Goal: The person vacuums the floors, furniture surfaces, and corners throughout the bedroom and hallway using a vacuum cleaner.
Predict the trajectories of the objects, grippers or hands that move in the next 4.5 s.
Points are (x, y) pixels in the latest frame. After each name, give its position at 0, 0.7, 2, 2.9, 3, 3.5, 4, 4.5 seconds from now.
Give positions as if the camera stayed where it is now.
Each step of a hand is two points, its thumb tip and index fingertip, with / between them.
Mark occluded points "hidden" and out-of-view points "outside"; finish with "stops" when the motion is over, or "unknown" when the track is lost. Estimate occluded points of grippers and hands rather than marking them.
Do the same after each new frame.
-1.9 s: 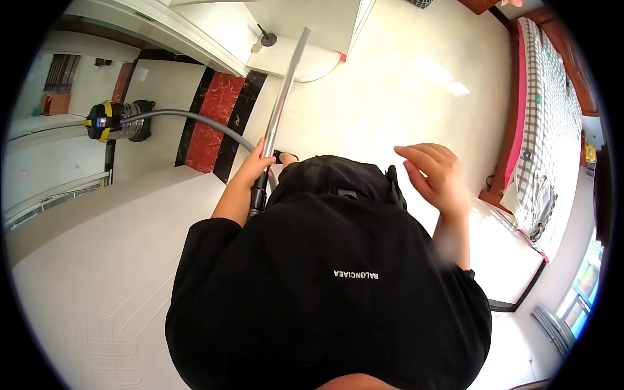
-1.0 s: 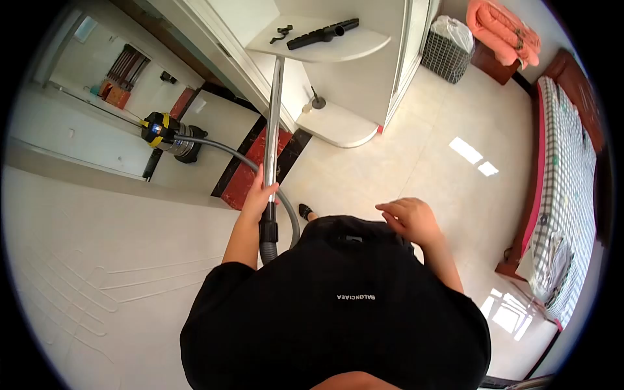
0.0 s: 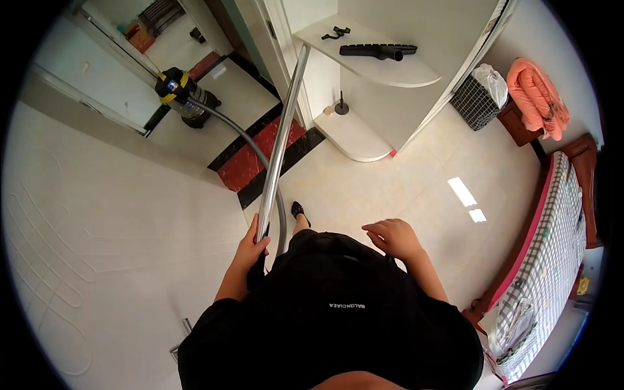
metal vacuum wand with gray hose: (278, 151) (290, 154) (317, 152) (290, 157) (291, 158) (319, 167) (364, 178) (382, 169)
left hand: (269, 240)/(257, 214) (278, 250)/(265, 225) (303, 180)/(300, 166) (256, 187)/(261, 172) (253, 187)/(260, 170) (277, 189)/(283, 175) (336, 197)/(337, 183) (361, 188)/(357, 173)
right hand: (374, 233)/(371, 229) (374, 239)/(371, 234) (372, 227)/(370, 224) (342, 186)/(341, 183) (348, 195)/(347, 193) (381, 236)/(381, 233) (428, 282)/(427, 280) (435, 270)/(433, 268)

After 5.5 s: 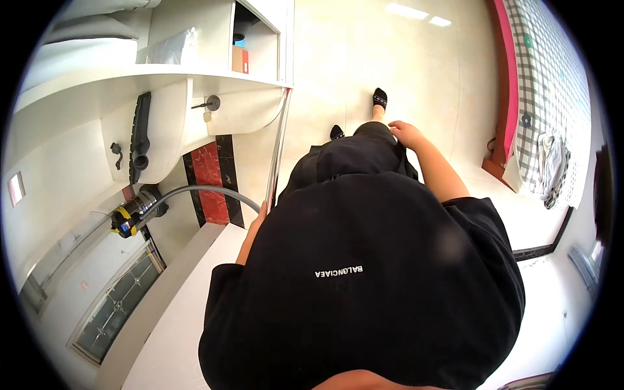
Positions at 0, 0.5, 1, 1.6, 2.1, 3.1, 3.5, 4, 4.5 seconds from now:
metal vacuum wand with gray hose: (276, 151) (290, 140) (300, 112) (313, 96) (311, 30) outside outside outside outside
left hand: (277, 209)/(265, 190) (290, 205)/(273, 187) (313, 166)/(292, 148) (322, 145)/(310, 138) (321, 59)/(309, 58) (327, 2)/outside outside (313, 6)/(299, 1) (312, 22)/(294, 18)
right hand: (392, 130)/(391, 126) (426, 121)/(424, 119) (438, 91)/(435, 90) (456, 85)/(452, 84) (466, 102)/(462, 103) (454, 78)/(450, 79) (461, 68)/(457, 69) (456, 100)/(452, 101) (466, 93)/(463, 92)

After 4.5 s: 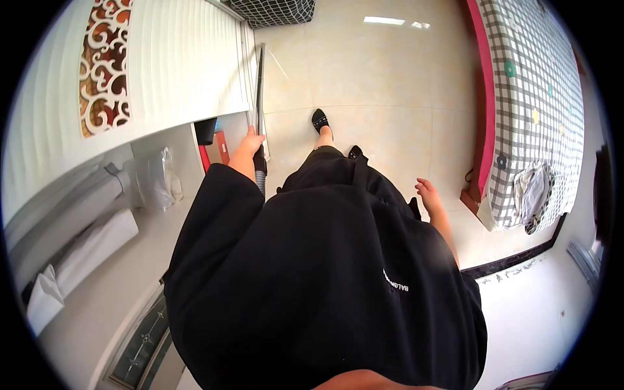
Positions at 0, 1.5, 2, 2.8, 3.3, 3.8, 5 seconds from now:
metal vacuum wand with gray hose: (259, 99) (228, 83) (224, 88) (218, 91) (211, 108) (212, 109) (231, 212)
left hand: (265, 137)/(250, 128) (239, 118)/(227, 111) (236, 130)/(226, 122) (234, 131)/(222, 122) (234, 172)/(218, 157) (284, 242)/(273, 233) (339, 286)/(336, 290)
right hand: (418, 185)/(417, 180) (384, 139)/(383, 134) (393, 135)/(393, 131) (381, 112)/(380, 108) (340, 105)/(337, 101) (199, 127)/(201, 134) (246, 245)/(252, 240)

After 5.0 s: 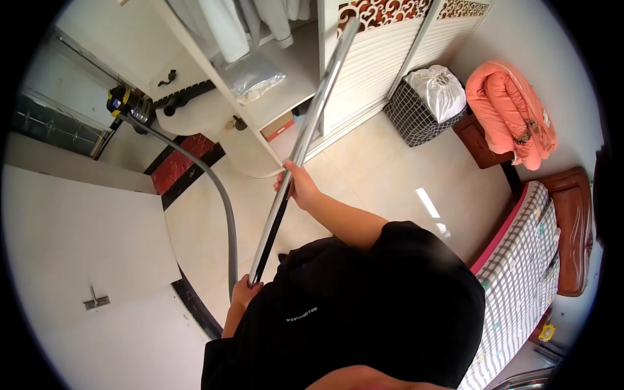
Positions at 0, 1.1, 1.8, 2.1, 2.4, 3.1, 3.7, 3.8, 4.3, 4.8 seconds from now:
metal vacuum wand with gray hose: (303, 141) (233, 241) (224, 198) (220, 193) (239, 216) (273, 296) (291, 344) (284, 350) (276, 375) (285, 386)
left hand: (261, 283)/(251, 285) (210, 275)/(204, 279) (189, 224)/(182, 213) (170, 194)/(171, 184) (193, 199)/(199, 189) (232, 273)/(238, 267) (267, 321)/(281, 318) (264, 328)/(281, 327) (279, 360)/(289, 362) (289, 372)/(298, 373)
right hand: (287, 163)/(286, 169) (320, 217)/(321, 217) (322, 259)/(328, 258) (271, 272)/(276, 271) (244, 291)/(248, 292) (212, 329)/(215, 328) (211, 337)/(214, 336) (203, 336)/(204, 333) (210, 347)/(211, 343) (204, 339)/(205, 334)

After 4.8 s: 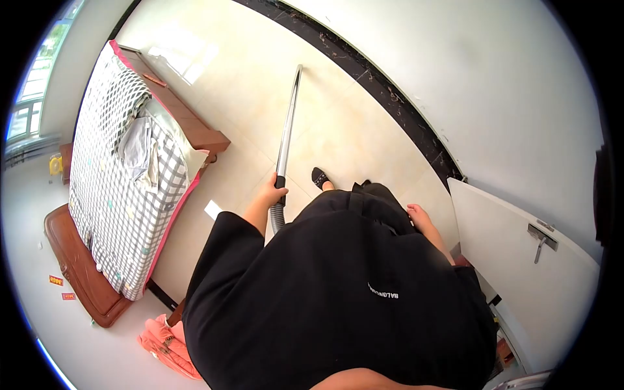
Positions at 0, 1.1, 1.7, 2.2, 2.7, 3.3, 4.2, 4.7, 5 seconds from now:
metal vacuum wand with gray hose: (287, 133) (335, 248) (404, 299) (435, 299) (426, 324) (446, 313) (456, 309) (458, 305) (460, 311)
left hand: (286, 191)/(273, 172) (373, 253)/(357, 258) (429, 289)/(423, 286) (442, 290)/(442, 283) (433, 318)/(431, 310) (456, 306)/(450, 300) (452, 331)/(450, 319) (453, 322)/(449, 311) (445, 336)/(451, 322)
right hand: (408, 210)/(406, 207) (402, 138)/(400, 137) (357, 223)/(356, 216) (351, 280)/(348, 274) (356, 320)/(353, 317) (429, 315)/(427, 311) (453, 303)/(447, 298) stops

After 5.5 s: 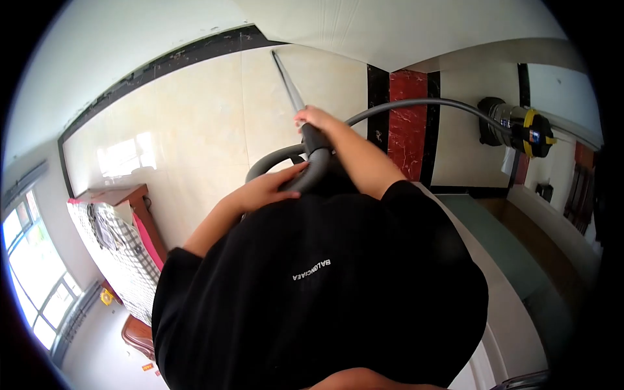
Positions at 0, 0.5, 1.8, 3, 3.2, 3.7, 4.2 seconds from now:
metal vacuum wand with gray hose: (295, 99) (365, 94) (302, 125) (226, 114) (218, 119) (278, 130) (256, 144)
left hand: (298, 195)/(309, 162) (326, 169)/(333, 151) (261, 200)/(259, 194) (274, 221)/(274, 217) (270, 223)/(269, 219) (270, 216)/(270, 213) (278, 209)/(277, 206)
right hand: (294, 117)/(297, 117) (393, 133)/(391, 106) (339, 129)/(322, 119) (259, 101)/(250, 100) (250, 103)/(241, 104) (336, 100)/(315, 101) (296, 121)/(282, 126)

